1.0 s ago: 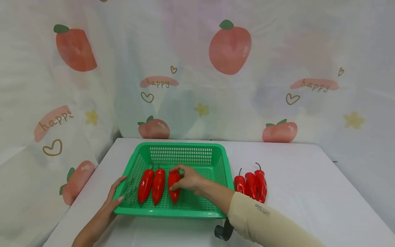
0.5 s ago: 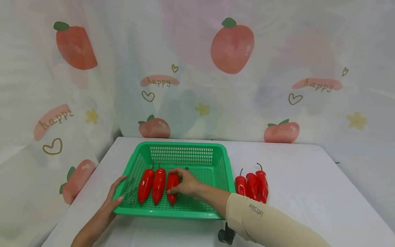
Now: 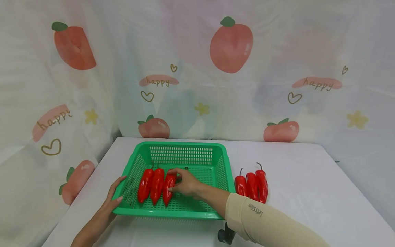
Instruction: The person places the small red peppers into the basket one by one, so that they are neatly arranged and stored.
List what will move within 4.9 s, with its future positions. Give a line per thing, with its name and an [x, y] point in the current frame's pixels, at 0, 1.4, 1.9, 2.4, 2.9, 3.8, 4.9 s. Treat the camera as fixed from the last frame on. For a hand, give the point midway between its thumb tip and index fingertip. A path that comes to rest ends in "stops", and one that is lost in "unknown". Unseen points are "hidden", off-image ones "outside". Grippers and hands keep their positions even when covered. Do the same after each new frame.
right hand: [176, 181] [180, 168] [186, 163] [196, 165] [209, 168] [250, 170] [272, 178]

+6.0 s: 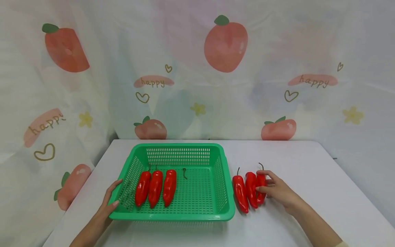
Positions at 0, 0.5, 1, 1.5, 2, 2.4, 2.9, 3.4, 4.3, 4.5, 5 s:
small red pepper: [261, 187] [264, 188] [264, 187] [266, 189] [266, 186] [262, 179] [248, 174] [233, 170] [201, 173] [193, 175] [180, 178]
right hand: [263, 180] [265, 180] [266, 181] [267, 185] [268, 181] [266, 172] [253, 166] [239, 161] [205, 164] [197, 166] [184, 171]

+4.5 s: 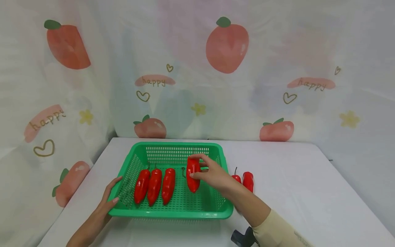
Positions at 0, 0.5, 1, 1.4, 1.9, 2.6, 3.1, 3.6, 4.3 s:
small red pepper: [193, 174] [180, 177] [179, 180] [176, 185] stops
right hand: [196, 165] [183, 169] [182, 173] [180, 179] [181, 181] [184, 177] [183, 173] [192, 160] [226, 156]

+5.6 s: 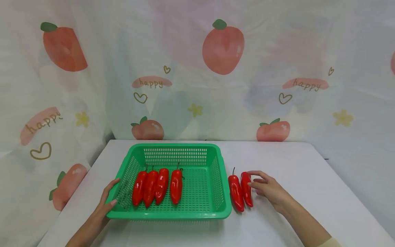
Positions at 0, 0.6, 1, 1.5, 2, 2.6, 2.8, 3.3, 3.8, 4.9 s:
small red pepper: [247, 189] [247, 189] [245, 190] [244, 191] [244, 191] [248, 181] [248, 177] [245, 169] [231, 167] [200, 171]
right hand: [254, 177] [250, 179] [246, 181] [245, 182] [247, 181] [251, 171] [252, 167] [249, 159] [235, 156] [205, 159]

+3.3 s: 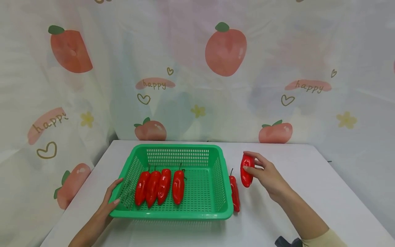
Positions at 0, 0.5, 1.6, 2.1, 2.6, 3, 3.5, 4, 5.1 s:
small red pepper: [248, 169] [233, 167] [204, 171] [194, 175] [189, 176] [189, 179] [188, 183] [186, 187] [186, 187]
right hand: [251, 160] [237, 157] [207, 160] [198, 164] [193, 166] [192, 171] [192, 176] stops

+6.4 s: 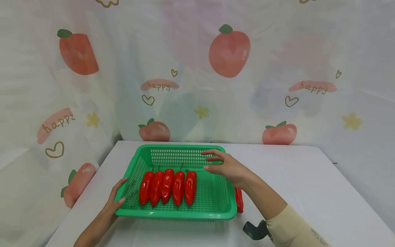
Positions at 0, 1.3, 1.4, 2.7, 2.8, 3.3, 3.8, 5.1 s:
small red pepper: [238, 198] [238, 198] [238, 198] [244, 193] [245, 192] [247, 189] [249, 182] [222, 165]
right hand: [211, 160] [243, 178] [244, 181] [245, 186] [246, 185] [250, 182] [252, 175] [225, 159]

